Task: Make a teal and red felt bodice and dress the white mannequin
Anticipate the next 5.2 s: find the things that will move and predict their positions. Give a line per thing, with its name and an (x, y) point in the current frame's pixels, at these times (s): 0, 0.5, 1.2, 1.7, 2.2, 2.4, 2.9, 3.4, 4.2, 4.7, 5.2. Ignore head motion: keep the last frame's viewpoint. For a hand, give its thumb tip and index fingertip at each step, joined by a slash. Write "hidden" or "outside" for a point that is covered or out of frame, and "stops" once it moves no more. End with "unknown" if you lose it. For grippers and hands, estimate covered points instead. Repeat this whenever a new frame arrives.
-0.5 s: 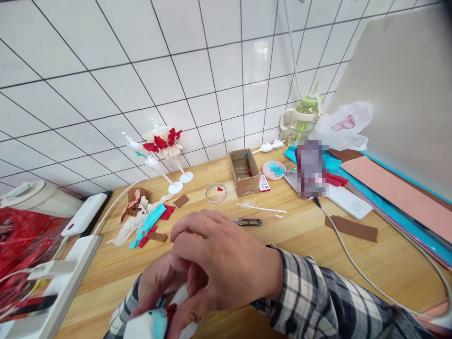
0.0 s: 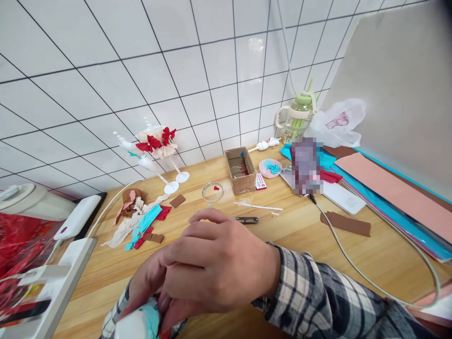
white mannequin with teal and red bodice: (143, 324) (171, 268) (194, 221) (197, 221) (189, 225) (186, 228) (183, 228) (192, 234) (197, 237) (205, 243) (191, 241)
narrow brown felt strip: hidden (174, 250) (191, 211) (193, 209) (197, 206) (190, 213) (189, 216) (201, 203) (197, 226) (218, 210) (234, 197)
right hand: outside/(172, 284) (193, 231)/(199, 228) (179, 229)/(187, 214) (180, 231)/(186, 212) (191, 225)/(195, 183) (195, 224)/(185, 204) (193, 225)/(181, 210) (210, 204)/(199, 191) (205, 219)/(195, 221) (214, 222)/(213, 224) (235, 186)/(237, 191)

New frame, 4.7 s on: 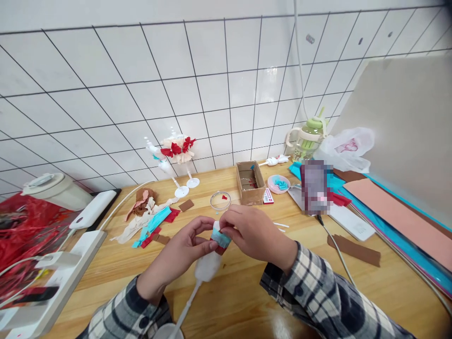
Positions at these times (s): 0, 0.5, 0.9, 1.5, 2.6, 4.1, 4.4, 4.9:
white mannequin with teal and red bodice: (216, 249) (203, 244) (222, 242) (216, 244) (226, 249) (228, 250) (224, 249) (224, 249)
narrow brown felt strip: (234, 217) (249, 207) hidden hidden hidden hidden hidden hidden
left hand: (218, 243)/(220, 228) (200, 233)/(205, 218) (221, 248)/(215, 228) (216, 250)/(209, 238) (225, 256)/(225, 245) (225, 260)/(229, 255) (221, 257)/(223, 247) (221, 258)/(217, 247)
right hand: (226, 229)/(224, 231) (251, 198)/(252, 202) (236, 231)/(230, 236) (230, 238)/(229, 242) (237, 241)/(231, 237) (237, 245)/(231, 236) (233, 246)/(225, 231) (236, 244)/(224, 230)

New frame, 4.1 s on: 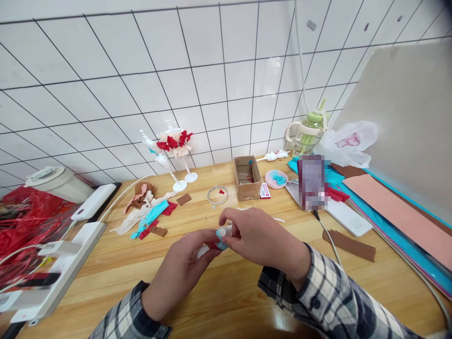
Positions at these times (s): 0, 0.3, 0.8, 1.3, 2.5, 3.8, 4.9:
white mannequin with teal and red bodice: (219, 241) (215, 240) (215, 241) (213, 239) (182, 269) (190, 259) (190, 259)
narrow brown felt strip: hidden hidden hidden hidden (181, 245) (194, 236) (194, 233)
left hand: (216, 250)/(221, 246) (212, 248)/(215, 238) (212, 249)/(209, 238) (216, 241)/(203, 234) (186, 232)/(186, 251) (195, 233)/(201, 233) (195, 238)/(193, 243)
right hand: (228, 236)/(222, 228) (223, 237)/(216, 222) (226, 236)/(216, 221) (221, 237)/(212, 220) (187, 265)/(193, 255) (202, 248)/(199, 247) (198, 241)/(202, 245)

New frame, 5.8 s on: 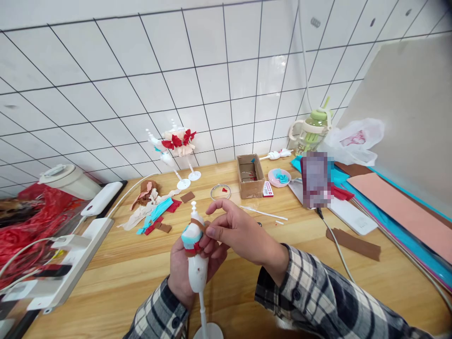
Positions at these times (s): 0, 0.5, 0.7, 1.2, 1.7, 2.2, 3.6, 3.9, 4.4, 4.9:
white mannequin with teal and red bodice: (196, 252) (196, 256) (200, 252) (205, 244) stops
narrow brown felt strip: (198, 224) (195, 233) (198, 230) (203, 221) (205, 220) stops
left hand: (201, 234)/(197, 239) (202, 230)/(211, 234) (209, 232)/(216, 232) (207, 231)/(205, 220) (212, 235)/(202, 223) (216, 243)/(206, 223) (213, 235)/(206, 223) (210, 237)/(205, 223) stops
right hand: (203, 230)/(209, 217) (198, 243)/(204, 215) (199, 242)/(202, 226) (205, 227)/(207, 222) (212, 222)/(212, 220) (211, 222)/(210, 221) (212, 226)/(212, 227) (211, 225)/(211, 227) (213, 223)/(211, 221) (214, 222)/(210, 214)

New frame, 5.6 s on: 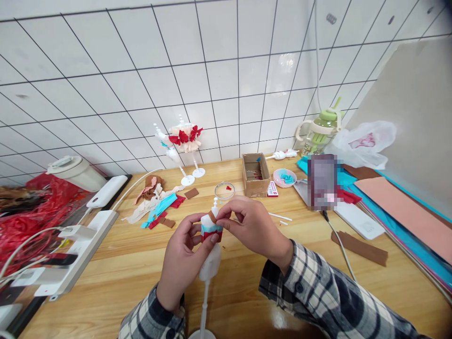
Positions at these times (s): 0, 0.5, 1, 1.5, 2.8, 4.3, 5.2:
white mannequin with teal and red bodice: (211, 239) (212, 240) (213, 242) (212, 244) (213, 221) (193, 167) (196, 166)
narrow brown felt strip: (213, 218) (214, 219) (214, 223) (213, 224) (223, 202) (242, 212) (242, 211)
left hand: (218, 235)/(207, 219) (219, 236)/(209, 220) (219, 239)/(210, 227) (216, 239)/(210, 223) (218, 234)/(221, 224) (206, 199)/(202, 195) (167, 230)/(166, 227)
right hand: (219, 222)/(219, 222) (219, 224)/(220, 210) (218, 230)/(223, 213) (217, 232)/(225, 220) (229, 213)/(227, 187) (248, 211)/(240, 203) (249, 209)/(244, 209)

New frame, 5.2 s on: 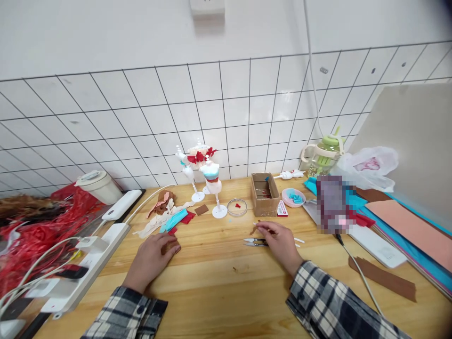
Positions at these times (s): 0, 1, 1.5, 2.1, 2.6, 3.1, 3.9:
cream fabric scrap: (153, 224) (153, 224) (153, 224) (161, 220) (119, 227) (206, 249) (137, 226)
left hand: (178, 246)/(177, 243) (173, 228)/(175, 226) (160, 242)/(156, 235) (159, 223)/(154, 217) (107, 230)/(106, 227) (201, 244)/(203, 242) (138, 233)/(135, 232)
right hand: (261, 228)/(256, 228) (265, 224)/(257, 216) (269, 197)/(264, 193) (269, 226)/(261, 219) (262, 242)/(260, 241) (266, 237)/(262, 234) (266, 240)/(261, 235)

